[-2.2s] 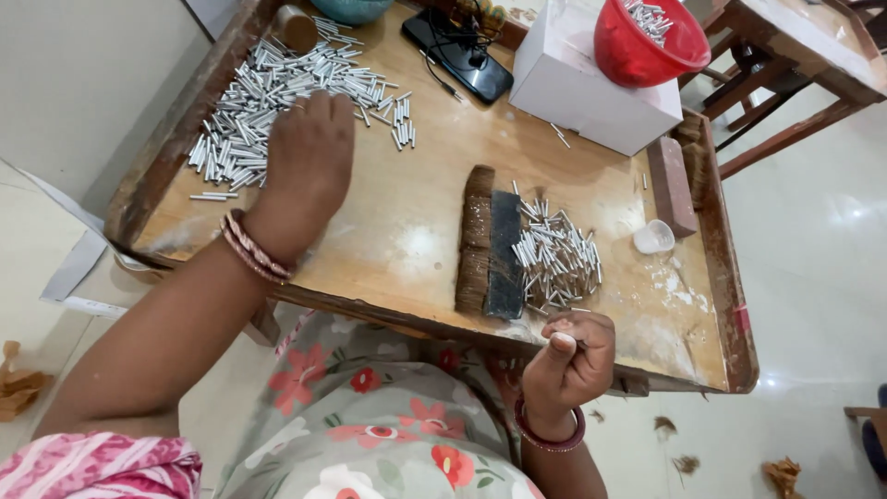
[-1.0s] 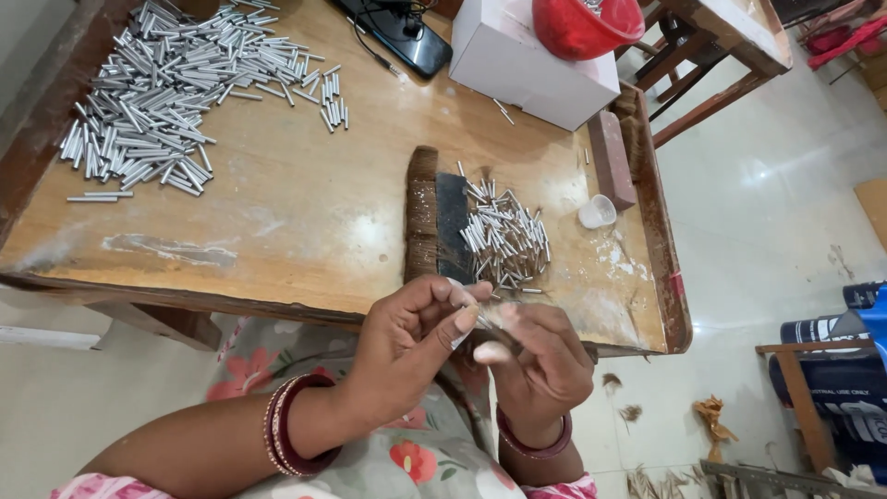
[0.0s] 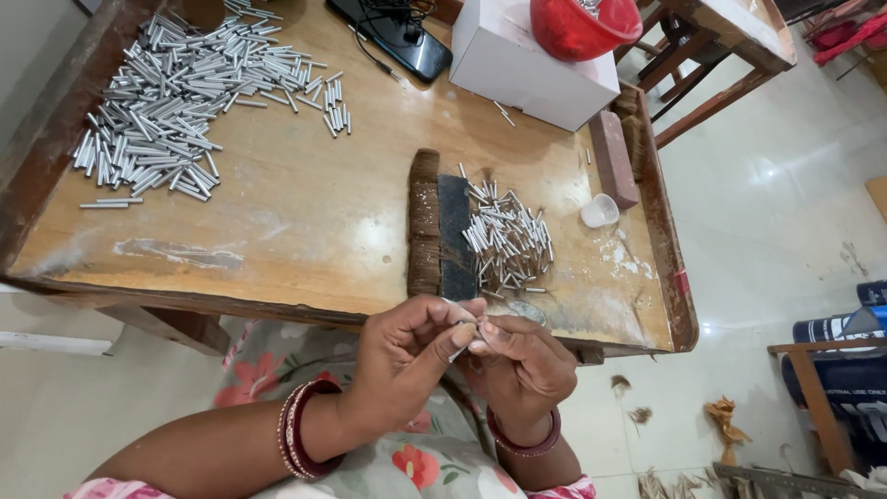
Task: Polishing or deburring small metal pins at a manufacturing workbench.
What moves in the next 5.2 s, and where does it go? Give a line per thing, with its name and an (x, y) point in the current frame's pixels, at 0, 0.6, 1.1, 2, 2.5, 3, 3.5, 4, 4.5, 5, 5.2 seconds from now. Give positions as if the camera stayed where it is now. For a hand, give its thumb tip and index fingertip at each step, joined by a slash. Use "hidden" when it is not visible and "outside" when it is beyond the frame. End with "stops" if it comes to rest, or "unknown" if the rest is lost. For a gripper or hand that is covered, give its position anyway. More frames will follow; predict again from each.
small silver metal tube: hidden hidden hidden hidden hidden hidden hidden hidden (487, 300) (476, 321) (478, 327)
tuft of brown bristles: hidden hidden hidden (435, 296) (472, 316) (458, 314) (474, 324) (530, 317) (498, 313) hidden hidden
left hand: (463, 330)/(469, 330) (431, 327)/(424, 224) (422, 277)/(390, 215) (410, 303)/(407, 296) (460, 323)/(450, 325) (448, 319)/(440, 327) (461, 327)/(451, 323) (249, 88)/(246, 79) (475, 291)/(476, 291) (458, 308)/(460, 309) (459, 319)/(460, 315)
right hand: (484, 332)/(488, 330) (510, 274)/(521, 252) (440, 317)/(452, 309) (454, 295)/(457, 293) (476, 325)/(481, 311) (478, 331)/(482, 303) (472, 321)/(477, 318) (518, 309)/(518, 305) (507, 326)/(504, 320) (496, 337)/(499, 326) (495, 335)/(505, 333)

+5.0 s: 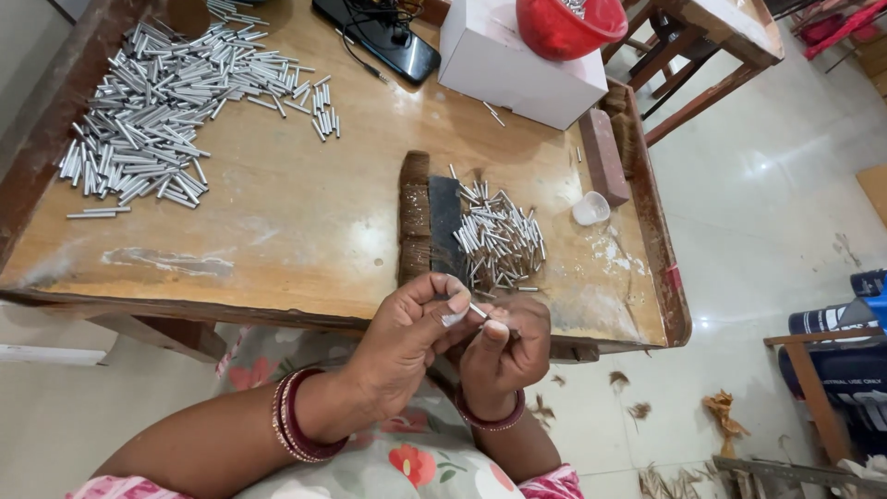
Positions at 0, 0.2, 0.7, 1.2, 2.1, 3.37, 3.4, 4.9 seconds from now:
small silver metal tube: (478, 310) (480, 316) (482, 322) (485, 330) hidden hidden hidden hidden
tuft of brown bristles: hidden hidden hidden hidden hidden (430, 291) (433, 291) (484, 314)
left hand: (460, 297)/(462, 299) (461, 308)/(462, 305) (464, 316)/(463, 314) (464, 324)/(469, 321) (430, 303)/(421, 213) (412, 299)/(406, 286) (412, 300)/(406, 286) (448, 288)/(430, 283)
right hand: (498, 325)/(502, 315) (497, 322)/(507, 321) (487, 329)/(503, 325) (483, 330)/(495, 326) (496, 275)/(513, 249) (444, 289)/(448, 286) (451, 291)/(455, 286) (475, 312)/(477, 308)

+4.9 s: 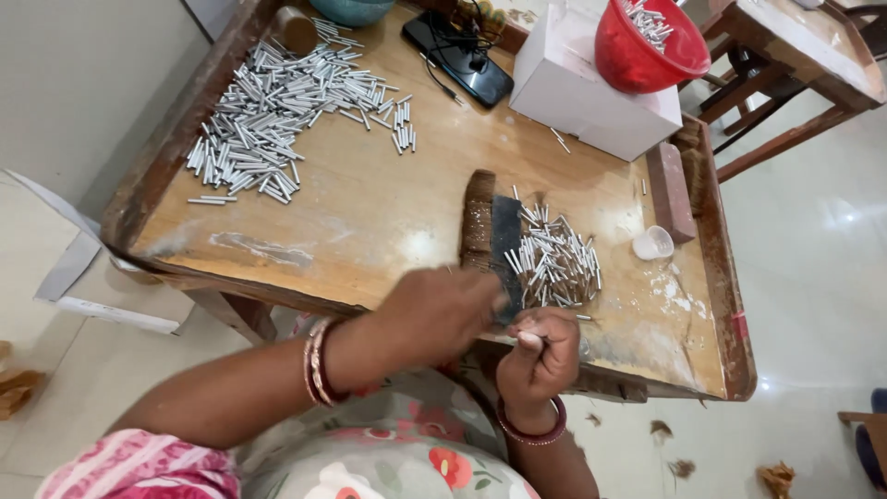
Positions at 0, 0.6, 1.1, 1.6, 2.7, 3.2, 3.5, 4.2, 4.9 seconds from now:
small silver metal tube: hidden hidden (534, 327) (531, 342) (532, 355) (525, 354) hidden hidden hidden
tuft of brown bristles: (532, 334) (566, 344) (544, 339) hidden hidden hidden hidden hidden hidden
left hand: (499, 305)/(481, 299) (357, 116)/(353, 94) (527, 320)/(525, 320) (513, 326)/(515, 329) (511, 346)/(520, 346) (508, 345)/(512, 348) (482, 303)/(490, 233) (476, 290)/(474, 231) (439, 271)/(423, 222)
right hand: (524, 331)/(525, 328) (557, 338)/(558, 333) (557, 354)/(550, 341) (554, 355)/(560, 349) (537, 352)/(546, 352) (532, 349)/(535, 352) (553, 293)/(568, 277) (497, 315)/(506, 298) (477, 312)/(482, 304)

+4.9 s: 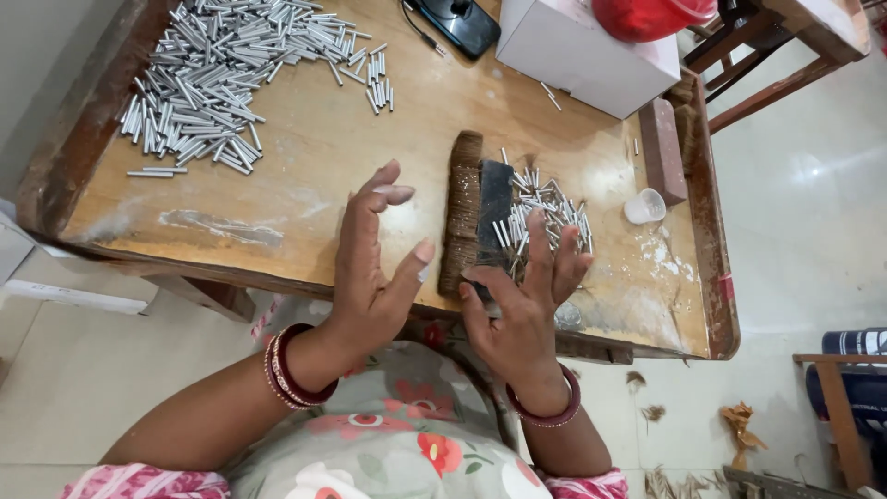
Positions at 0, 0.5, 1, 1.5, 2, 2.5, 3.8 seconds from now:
tuft of brown bristles: hidden (459, 282) (502, 307) (503, 310) (568, 323) (557, 316) hidden
left hand: (424, 245)/(405, 191) (452, 292)/(447, 275) (489, 301)/(475, 310) (493, 303)/(479, 312) (284, 50)/(288, 43) (432, 147)/(427, 145) (505, 314)/(510, 311)
right hand: (466, 286)/(471, 277) (468, 282)/(472, 278) (501, 310)/(508, 298) (496, 305)/(503, 304) (558, 314)/(558, 306) (543, 306)/(544, 304) (525, 326)/(546, 323)

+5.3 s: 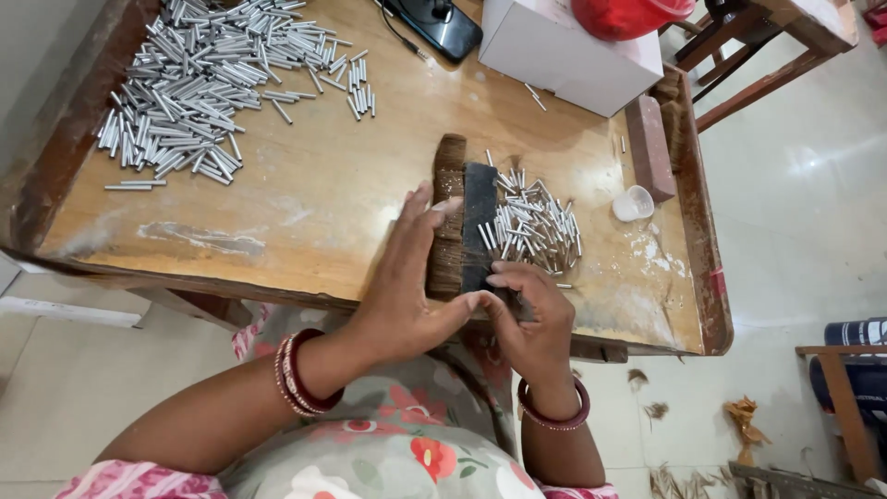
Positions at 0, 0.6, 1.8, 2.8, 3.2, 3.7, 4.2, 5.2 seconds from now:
tuft of brown bristles: hidden (442, 286) (463, 294) (547, 316) (525, 310) hidden hidden hidden
left hand: (469, 294)/(452, 204) (431, 300)/(434, 271) (437, 283)/(432, 292) (297, 110)/(294, 95) (491, 279)/(495, 269) (495, 298)/(498, 299) (487, 306)/(491, 299) (481, 302)/(471, 257)
right hand: (482, 294)/(492, 278) (448, 289)/(453, 282) (515, 321)/(515, 311) (536, 306)/(538, 303) (525, 316)/(523, 307) (536, 330)/(540, 320) (505, 338)/(539, 311) (534, 287)/(539, 286)

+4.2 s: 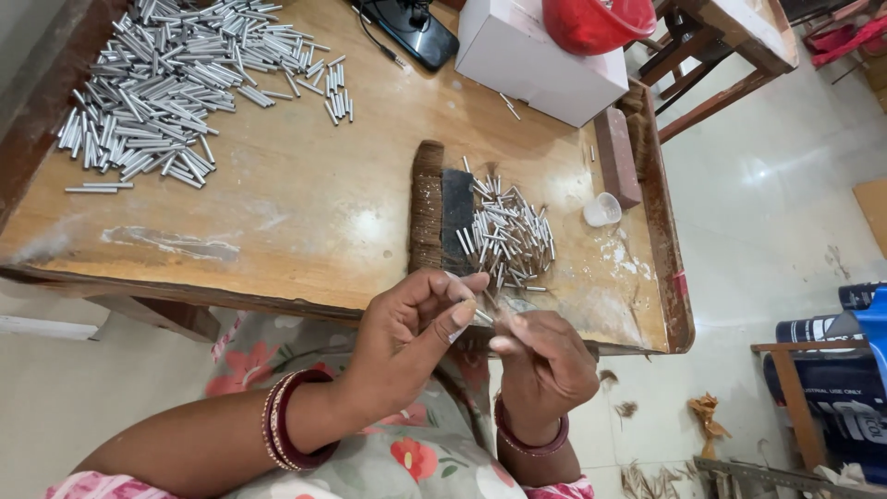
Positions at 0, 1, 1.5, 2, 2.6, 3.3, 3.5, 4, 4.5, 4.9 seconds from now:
tuft of brown bristles: hidden hidden hidden (415, 289) (454, 308) (442, 290) (470, 320) (520, 313) (534, 313) (501, 311)
left hand: (465, 310)/(468, 303) (458, 306)/(449, 262) (448, 301)/(421, 215) (401, 296)/(401, 253) (437, 313)/(428, 283) (425, 282)/(418, 293) (459, 319)/(449, 325) (352, 212)/(370, 178) (315, 116)/(318, 107) (471, 288)/(473, 293)
right hand: (482, 342)/(515, 314) (510, 290)/(514, 289) (463, 305)/(471, 295) (425, 291)/(427, 293) (475, 308)/(482, 298) (490, 323)/(491, 316) (458, 335)/(469, 301) (506, 313)/(505, 304) (521, 310)/(520, 302) (518, 320)/(510, 312)

